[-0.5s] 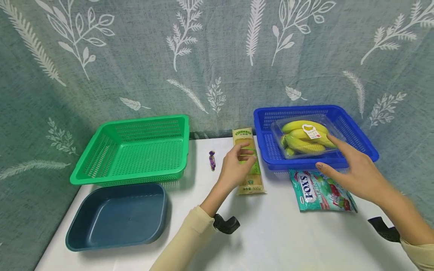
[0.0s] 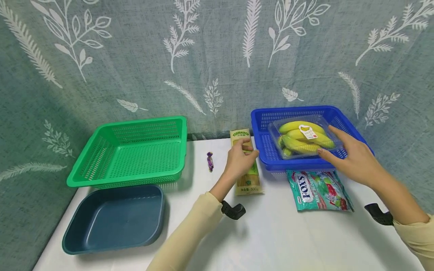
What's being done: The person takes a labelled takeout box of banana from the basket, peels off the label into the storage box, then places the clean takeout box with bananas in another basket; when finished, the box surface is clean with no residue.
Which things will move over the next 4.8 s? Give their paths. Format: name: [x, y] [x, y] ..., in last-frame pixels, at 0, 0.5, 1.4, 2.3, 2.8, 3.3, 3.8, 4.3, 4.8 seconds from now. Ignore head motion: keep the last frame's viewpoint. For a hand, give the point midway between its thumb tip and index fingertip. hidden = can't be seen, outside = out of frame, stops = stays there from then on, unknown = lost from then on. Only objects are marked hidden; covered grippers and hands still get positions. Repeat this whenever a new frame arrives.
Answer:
right hand: [317, 138] [319, 130] [323, 125] [319, 126] [319, 129] [311, 139] [315, 131] [313, 128] unknown

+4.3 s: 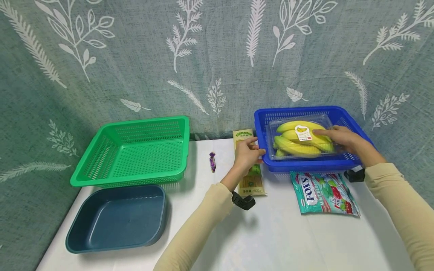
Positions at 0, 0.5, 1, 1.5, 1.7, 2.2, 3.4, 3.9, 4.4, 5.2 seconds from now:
clear plastic box of bananas: [302, 138] [303, 134] [305, 131] [306, 128] [306, 126] [304, 125] [281, 137] [271, 141] [260, 149] [249, 161]
white label with banana picture: [303, 133] [305, 130] [307, 126] [309, 122] [309, 121] [307, 119] [284, 131] [275, 136] [263, 145] [252, 158]
left hand: [255, 143] [255, 143] [255, 144] [255, 144] [255, 144] [248, 144] [241, 133] [234, 139] [223, 146] [210, 162]

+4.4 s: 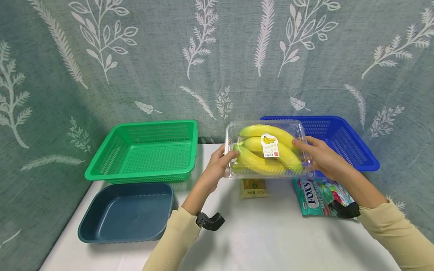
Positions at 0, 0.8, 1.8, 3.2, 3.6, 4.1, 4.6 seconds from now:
clear plastic box of bananas: [267, 150] [256, 160] [245, 195] [241, 223] stops
white label with banana picture: [270, 146] [260, 157] [248, 192] [243, 220] stops
left hand: [232, 147] [220, 160] [208, 193] [202, 222] stops
right hand: [292, 138] [285, 149] [274, 183] [261, 209] [260, 211] [264, 193] [251, 192]

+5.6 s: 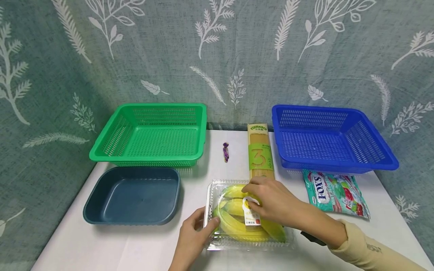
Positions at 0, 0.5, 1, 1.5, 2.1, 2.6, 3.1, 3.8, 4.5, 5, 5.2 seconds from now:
right hand: [239, 198] [238, 202] [240, 201] [241, 199] [241, 200] [242, 202] [243, 205] [244, 209] [244, 212] stops

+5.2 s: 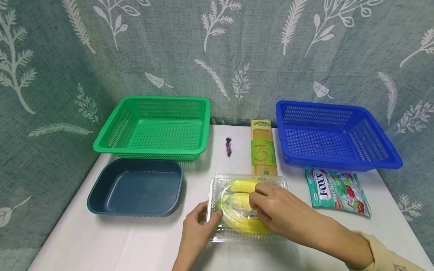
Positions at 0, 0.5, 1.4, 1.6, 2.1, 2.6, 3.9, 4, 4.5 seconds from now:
white label with banana picture: [252, 212] [252, 212] [251, 206] [247, 204] [240, 201] [226, 199] [183, 195] [181, 194] [172, 190]
left hand: [213, 206] [214, 206] [213, 205] [212, 204] [202, 208] [151, 200] [84, 190] stops
right hand: [250, 208] [250, 209] [248, 199] [245, 197] [238, 194] [226, 191] [182, 183] [180, 182] [170, 179]

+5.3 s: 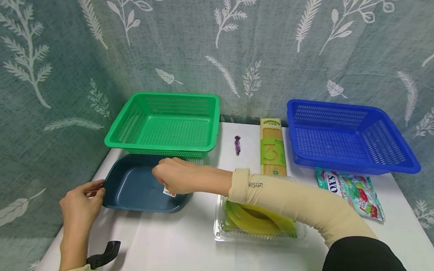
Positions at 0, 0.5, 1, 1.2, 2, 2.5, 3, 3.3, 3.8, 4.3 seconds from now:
left hand: [97, 185] [97, 185] [97, 185] [96, 185] [97, 185] [94, 181] [119, 169] [137, 168] [164, 168] [186, 177]
right hand: [165, 183] [164, 191] [159, 193] [159, 192] [163, 185] [168, 184] [184, 177] [197, 168] [227, 160] [257, 168]

